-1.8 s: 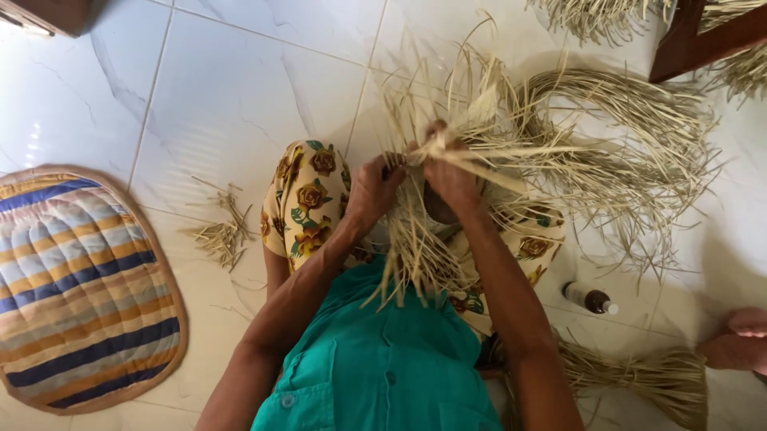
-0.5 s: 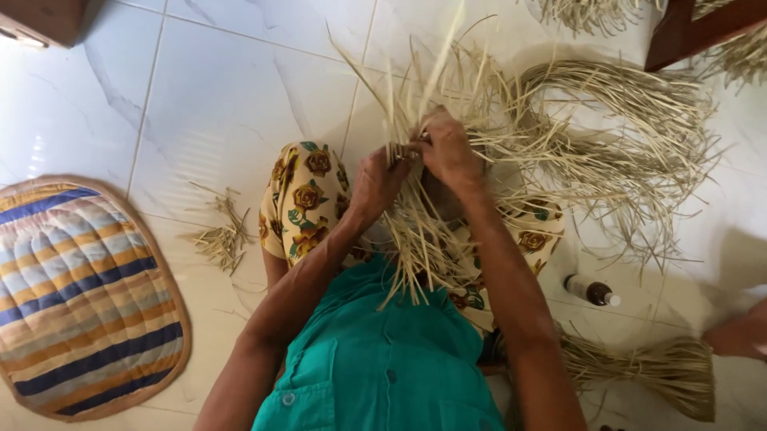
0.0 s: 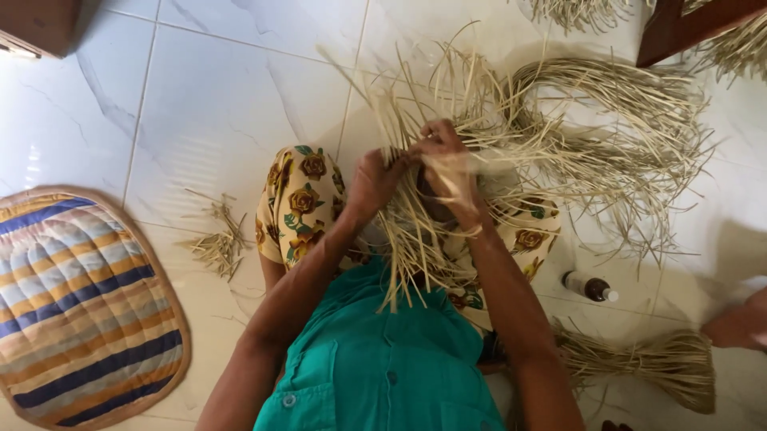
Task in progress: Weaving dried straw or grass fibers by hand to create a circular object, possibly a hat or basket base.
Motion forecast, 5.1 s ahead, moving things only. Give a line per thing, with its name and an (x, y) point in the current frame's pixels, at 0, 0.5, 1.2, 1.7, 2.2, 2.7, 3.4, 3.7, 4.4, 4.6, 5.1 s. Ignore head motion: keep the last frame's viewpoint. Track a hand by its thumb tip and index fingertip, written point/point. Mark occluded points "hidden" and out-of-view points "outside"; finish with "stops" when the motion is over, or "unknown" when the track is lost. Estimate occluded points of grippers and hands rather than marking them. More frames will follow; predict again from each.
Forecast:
thin straw strand: hidden hidden hidden hidden hidden hidden hidden hidden (430, 223) (431, 218) (453, 236)
left hand: (409, 162)/(405, 172) (414, 159)/(404, 174) (417, 160)/(412, 168) (421, 159)/(415, 169) (423, 161)/(418, 165) (433, 164)/(406, 174) (420, 174)/(410, 173) (369, 146)/(372, 152) (426, 231)/(428, 234) (430, 225)/(431, 234) (436, 218)/(466, 193)
right hand: (414, 163)/(414, 155) (441, 165)/(436, 153) (422, 148)/(432, 134) (421, 132)/(436, 123) (426, 158)/(441, 159) (424, 208)/(433, 196) (443, 212)/(440, 204) (391, 231)/(389, 227) (432, 229)/(443, 230) (433, 229)/(444, 232) (454, 220)/(451, 215)

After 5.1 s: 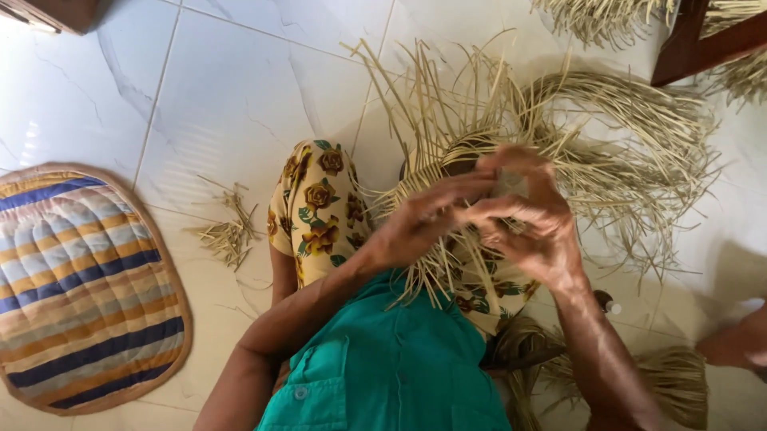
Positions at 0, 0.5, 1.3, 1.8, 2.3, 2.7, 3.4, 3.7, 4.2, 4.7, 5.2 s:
partly woven straw hat: (440, 164) (440, 164) (440, 164) (440, 164) (440, 164) (440, 164) (440, 164) (426, 167) (418, 168) (423, 170) (427, 165)
thin straw strand: (472, 235) (599, 274) (410, 209) (417, 196) (467, 221) (530, 236) (450, 206) (397, 187) (393, 192) (384, 193) hidden
left hand: (457, 215)/(488, 193) (430, 251)/(440, 256) (399, 201)/(399, 219) (404, 183)/(428, 190) (455, 216)/(465, 225) (381, 185)/(387, 191) (418, 192)/(438, 178) (363, 176)/(372, 168) (378, 189)/(379, 192) (345, 195)/(351, 197) (406, 179)/(406, 171)
right hand: (474, 219)/(472, 213) (726, 291)/(743, 271) (433, 195)/(428, 195) (447, 201)/(432, 193) (493, 220)/(477, 216) outside/(731, 308) (454, 186)/(432, 189) (421, 193)/(415, 197) (412, 191)/(409, 190) (418, 185)/(421, 188) (421, 180)/(426, 185)

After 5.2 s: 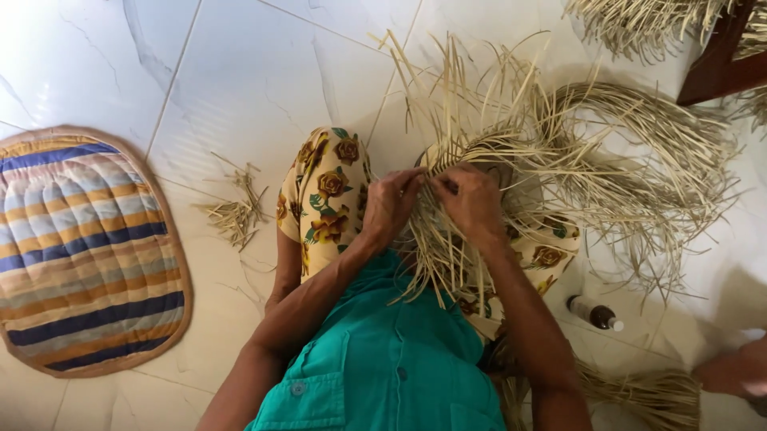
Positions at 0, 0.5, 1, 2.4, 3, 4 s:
left hand: (423, 176)/(423, 168) (417, 165)/(415, 173) (415, 164)/(413, 176) (424, 162)/(412, 177) (423, 165)/(412, 182) (415, 173)/(412, 168)
right hand: (437, 178)/(442, 183) (448, 191)/(448, 188) (451, 182)/(451, 179) (451, 205)/(448, 202) (425, 175)/(425, 167) (421, 171)/(420, 162)

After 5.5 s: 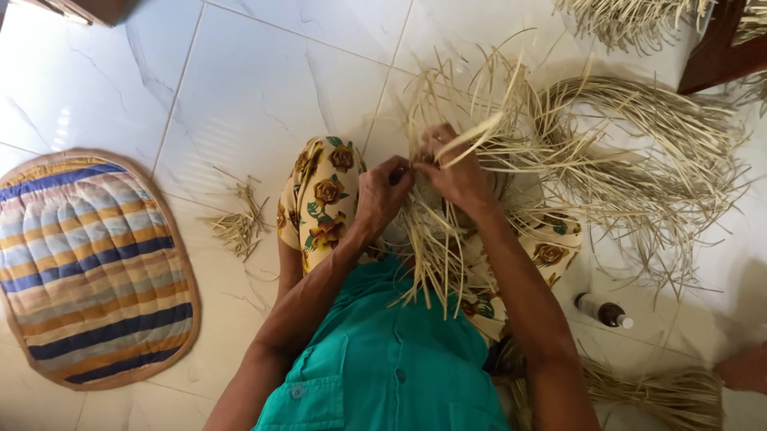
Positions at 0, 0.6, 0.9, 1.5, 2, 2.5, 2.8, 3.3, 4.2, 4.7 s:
left hand: (413, 173)/(413, 171) (414, 167)/(407, 179) (417, 167)/(410, 174) (421, 169)/(412, 179) (423, 165)/(421, 173) (425, 167)/(423, 170) (427, 166)/(425, 169) (427, 165)/(429, 174) (441, 169)/(433, 181) (441, 168)/(432, 182)
right hand: (411, 165)/(422, 149) (417, 152)/(417, 149) (422, 169)/(426, 148) (428, 160)/(430, 145) (429, 179)/(433, 151) (430, 154)/(438, 145) (438, 167)/(445, 147) (434, 182)/(432, 170) (429, 191)/(444, 188) (442, 194)/(446, 196)

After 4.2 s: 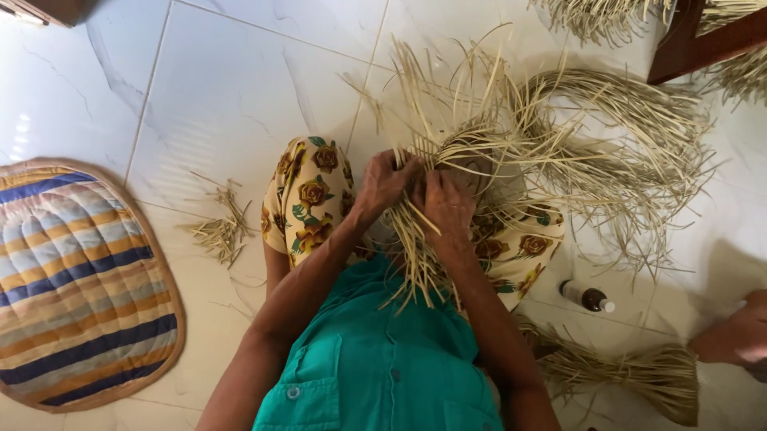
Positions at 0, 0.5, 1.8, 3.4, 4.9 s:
left hand: (425, 165)/(417, 177) (425, 163)/(416, 177) (431, 223)/(438, 218) (218, 215)/(234, 220) (238, 239)/(239, 233)
right hand: (413, 187)/(428, 184) (426, 189)/(431, 191) (464, 219)/(464, 211) (547, 202)/(527, 167) (592, 158)/(596, 153)

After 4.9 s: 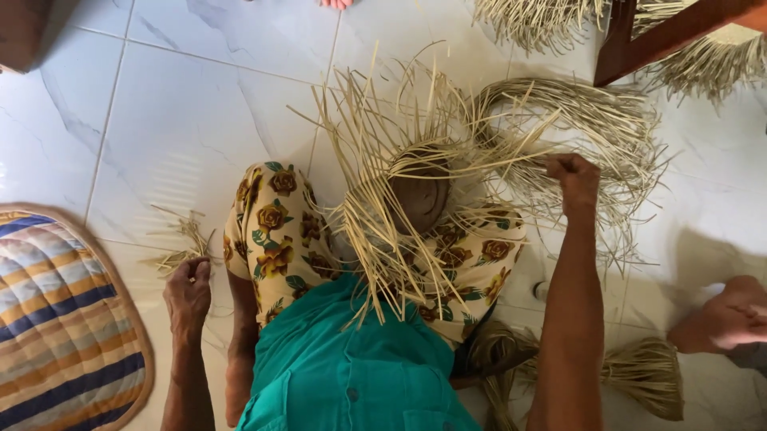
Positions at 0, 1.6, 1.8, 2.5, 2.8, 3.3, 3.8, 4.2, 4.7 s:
long straw strand: (525, 150) (449, 200) (447, 212) (432, 281) (485, 308) (509, 249) (477, 316) (475, 345) (459, 288)
left hand: (205, 265)/(206, 259) (149, 155)/(156, 152) (141, 172)/(154, 159) (371, 304)/(385, 282) (389, 281)/(391, 283) (258, 185)/(257, 180) (394, 316)/(414, 300) (377, 332)/(388, 331) (313, 219)/(321, 220)

